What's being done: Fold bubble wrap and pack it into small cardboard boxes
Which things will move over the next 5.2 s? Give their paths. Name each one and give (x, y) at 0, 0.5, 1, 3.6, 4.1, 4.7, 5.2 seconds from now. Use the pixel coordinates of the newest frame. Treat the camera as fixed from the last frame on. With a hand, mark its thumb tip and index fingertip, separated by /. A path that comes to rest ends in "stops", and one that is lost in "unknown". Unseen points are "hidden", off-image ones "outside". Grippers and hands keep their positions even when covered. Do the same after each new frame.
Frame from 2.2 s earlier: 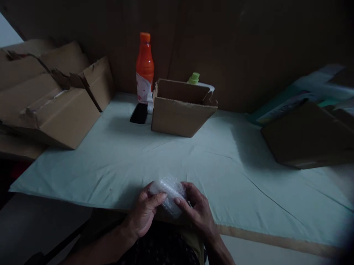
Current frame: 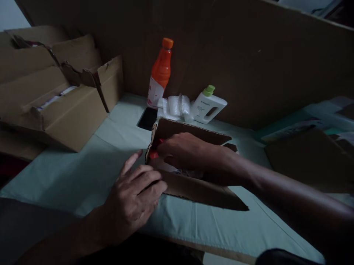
cardboard box with red and white packets: (188, 168) (188, 164) (187, 159) outside (349, 210) hidden hidden
left hand: (155, 187)/(169, 186) (158, 182)/(170, 183) (141, 179)/(134, 156) (229, 210)/(240, 208) (228, 224)/(235, 218) (76, 135)/(66, 114) (68, 115)/(59, 105)
right hand: (167, 156)/(165, 164) (160, 159)/(156, 163) (263, 178)/(257, 171) outside (263, 233)/(263, 219) (160, 185)/(154, 178) (160, 184)/(154, 178)

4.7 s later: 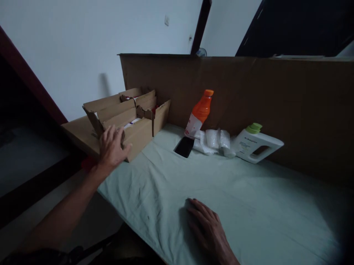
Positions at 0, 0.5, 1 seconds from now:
left hand: (136, 150)/(135, 135) (134, 136)/(130, 129) (131, 131)/(127, 132)

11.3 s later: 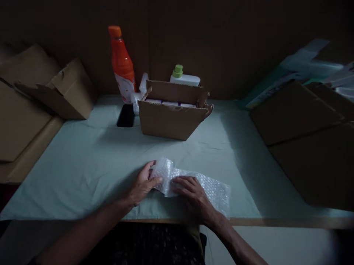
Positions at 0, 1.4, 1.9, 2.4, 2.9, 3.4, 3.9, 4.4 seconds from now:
long bubble wrap strip: (188, 185) (155, 174) (168, 169) (157, 168) (159, 165) (160, 168) (159, 169) (158, 175)
left hand: (163, 175)/(157, 161) (117, 170)/(116, 158) (148, 169)/(147, 159) (143, 166)/(144, 154) (159, 180)/(161, 165) (163, 187)/(163, 167) (155, 179)/(155, 163) (140, 174)/(142, 162)
right hand: (181, 193)/(170, 191) (194, 175)/(197, 176) (197, 169)/(205, 154) (171, 171)/(169, 164) (170, 170)/(168, 167) (176, 172)/(171, 165) (174, 164)/(176, 168) (182, 172)/(186, 165)

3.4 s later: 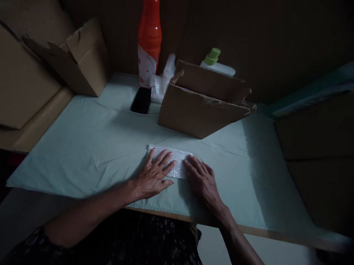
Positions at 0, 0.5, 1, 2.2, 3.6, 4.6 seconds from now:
cardboard box with white and purple packs: (202, 103) (202, 103) (202, 103) (202, 103) (210, 135) (295, 144)
long bubble wrap strip: (171, 163) (172, 165) (176, 174) (203, 96) (211, 127) (315, 135)
left hand: (173, 183)/(175, 163) (166, 174)/(168, 158) (156, 168)/(156, 155) (190, 89)/(191, 83) (182, 137)/(174, 113) (250, 152)/(253, 133)
right hand: (188, 171)/(183, 161) (189, 162)/(190, 166) (203, 175)/(210, 169) (227, 103)/(222, 98) (232, 155)/(250, 132) (279, 173)/(294, 165)

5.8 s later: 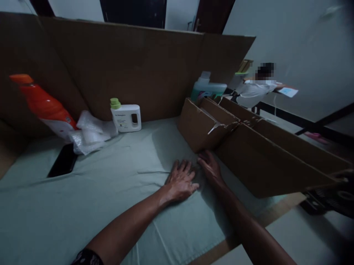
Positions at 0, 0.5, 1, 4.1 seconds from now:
cardboard box with red packet: outside outside outside (115, 168)
left hand: (199, 185)/(196, 171) (174, 264)/(174, 225) (120, 239)/(126, 225) (29, 240)/(38, 205)
right hand: (197, 156)/(202, 148) (182, 165)/(183, 157) (137, 214)/(137, 196) (117, 202)/(124, 195)

